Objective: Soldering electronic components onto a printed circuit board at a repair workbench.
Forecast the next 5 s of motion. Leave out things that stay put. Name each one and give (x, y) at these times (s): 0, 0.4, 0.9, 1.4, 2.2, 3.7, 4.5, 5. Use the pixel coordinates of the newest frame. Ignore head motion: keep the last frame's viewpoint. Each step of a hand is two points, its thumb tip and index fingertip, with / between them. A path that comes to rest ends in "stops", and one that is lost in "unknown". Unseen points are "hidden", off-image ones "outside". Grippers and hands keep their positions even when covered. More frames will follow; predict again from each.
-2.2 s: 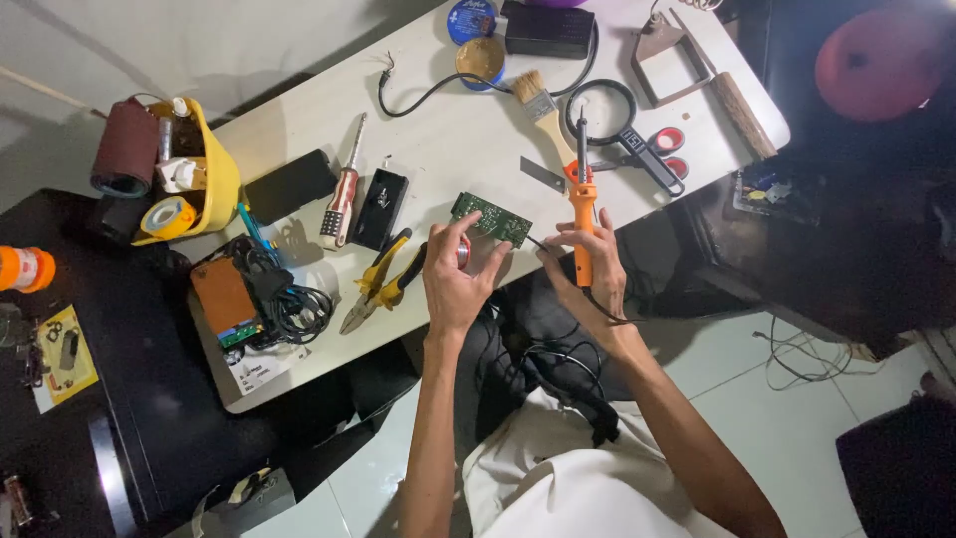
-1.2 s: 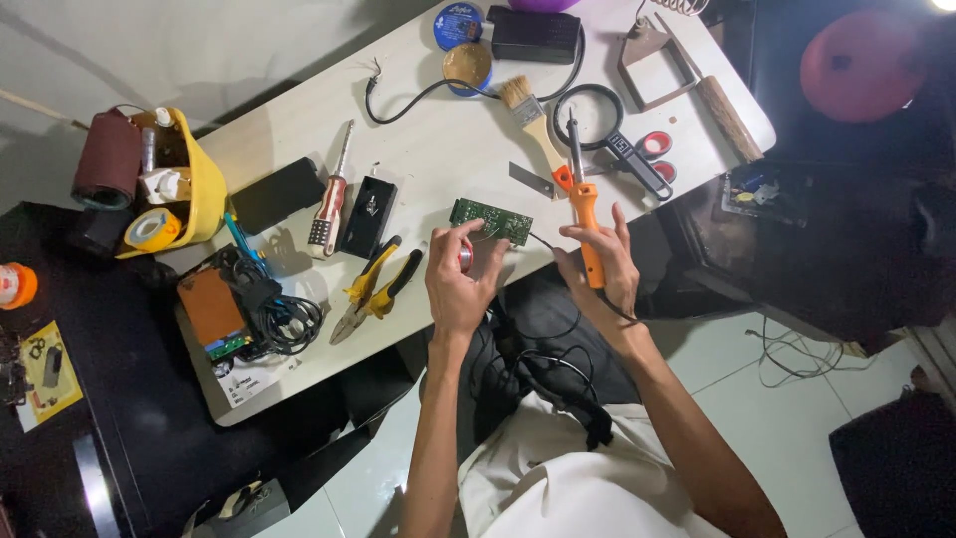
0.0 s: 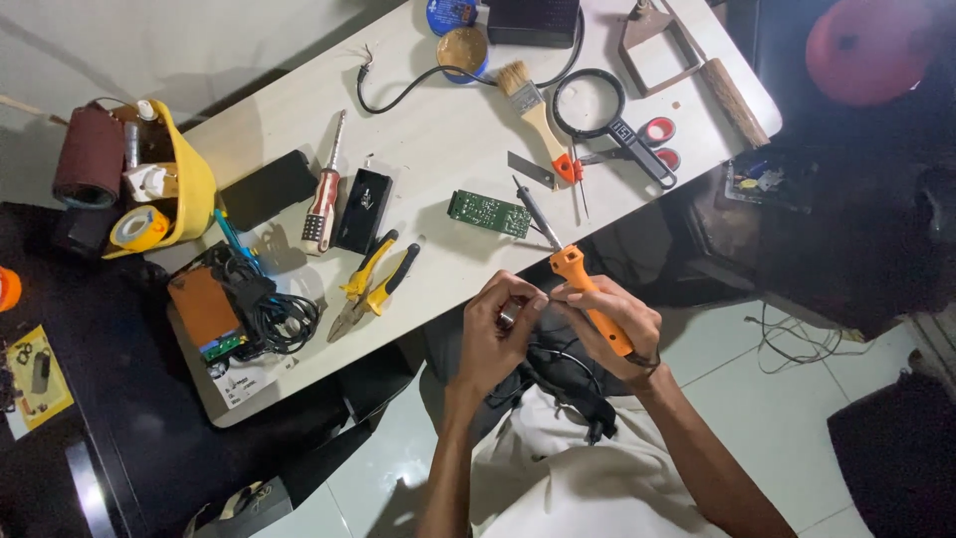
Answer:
orange soldering iron: (571, 266) (569, 253) (629, 246) (618, 259) (653, 251) (647, 252) (597, 275) (586, 275)
red spool of solder wire: (509, 314) (502, 310) (451, 266) (446, 249) (489, 259) (480, 253) (468, 247) (469, 247)
left hand: (543, 297)/(543, 304) (535, 293)/(533, 296) (481, 248)/(476, 254) (484, 231)/(475, 239) (529, 240)/(513, 220) (512, 233)/(501, 225) (495, 227)/(490, 232) (496, 230)/(490, 234)
right hand: (555, 313)/(561, 296) (580, 295)/(561, 292) (630, 276)/(655, 241) (613, 282)/(639, 257) (647, 282)/(668, 256) (635, 278)/(663, 257) (604, 291)/(619, 275) (597, 292)/(617, 275)

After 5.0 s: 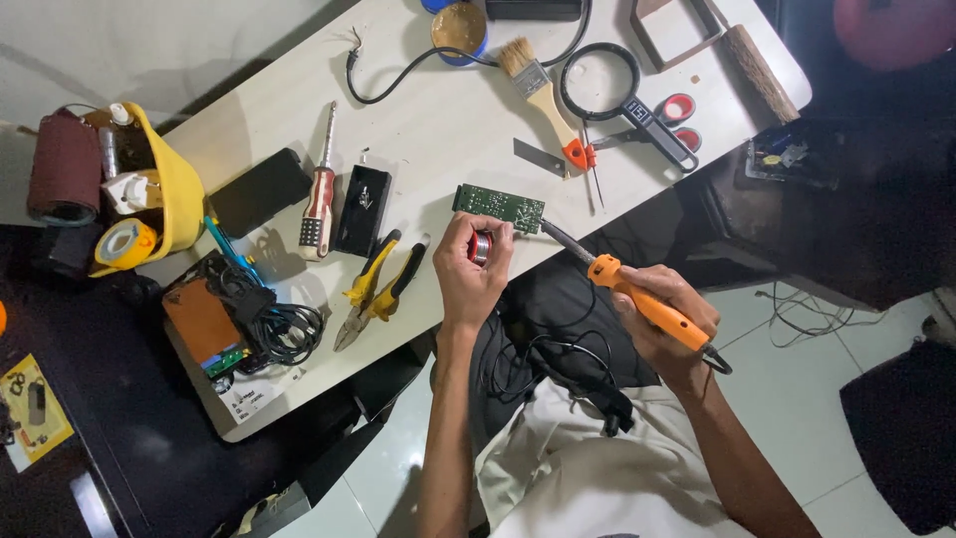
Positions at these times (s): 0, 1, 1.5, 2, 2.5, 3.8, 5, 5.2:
orange soldering iron: (606, 272) (603, 272) (603, 273) (603, 274) (602, 273) (600, 275) (630, 264) (644, 256)
right hand: (619, 290)/(641, 271) (607, 292)/(628, 275) (608, 294)/(628, 274) (608, 291)/(625, 276) (609, 294)/(623, 275) (610, 298)/(627, 277) (639, 286)/(654, 266) (644, 284)/(662, 257)

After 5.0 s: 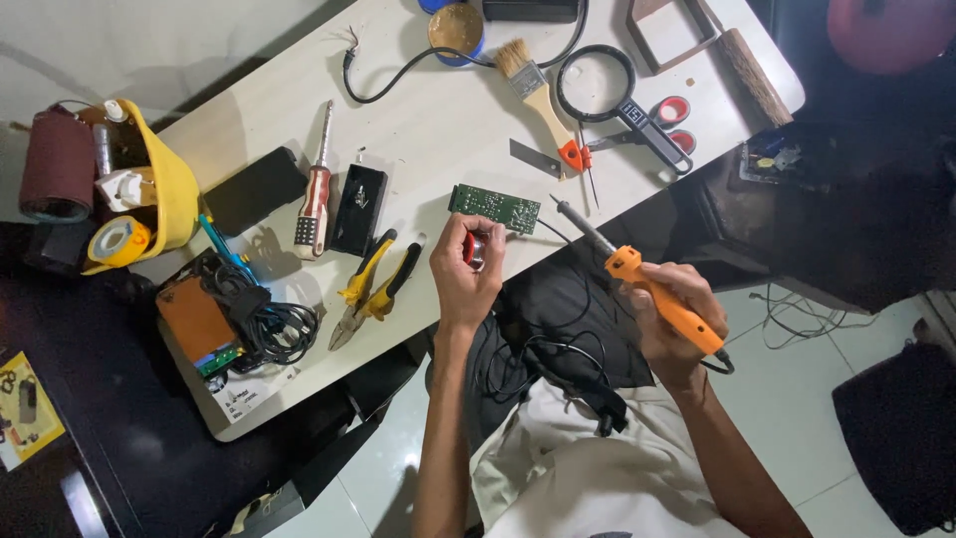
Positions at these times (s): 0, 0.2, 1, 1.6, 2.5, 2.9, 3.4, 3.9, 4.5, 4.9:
orange soldering iron: (626, 265) (640, 256) (622, 127) (586, 96) (612, 276) (607, 277) (597, 286) (593, 287) stops
red spool of solder wire: (472, 248) (467, 252) (448, 254) (453, 252) (470, 238) (472, 234) (474, 237) stops
left hand: (499, 227)/(494, 234) (498, 232)/(489, 234) (472, 228)/(475, 232) (480, 231)/(478, 234) (503, 219)/(494, 222) (502, 217)/(493, 219) (509, 222)/(498, 224) stops
right hand: (636, 287)/(650, 267) (641, 284)/(659, 258) (656, 101)/(623, 101) (603, 65)/(582, 87) (609, 287)/(628, 272) (611, 289)/(632, 273) (596, 295)/(614, 284) (592, 295)/(609, 285) (588, 294)/(605, 283) (586, 294)/(600, 283)

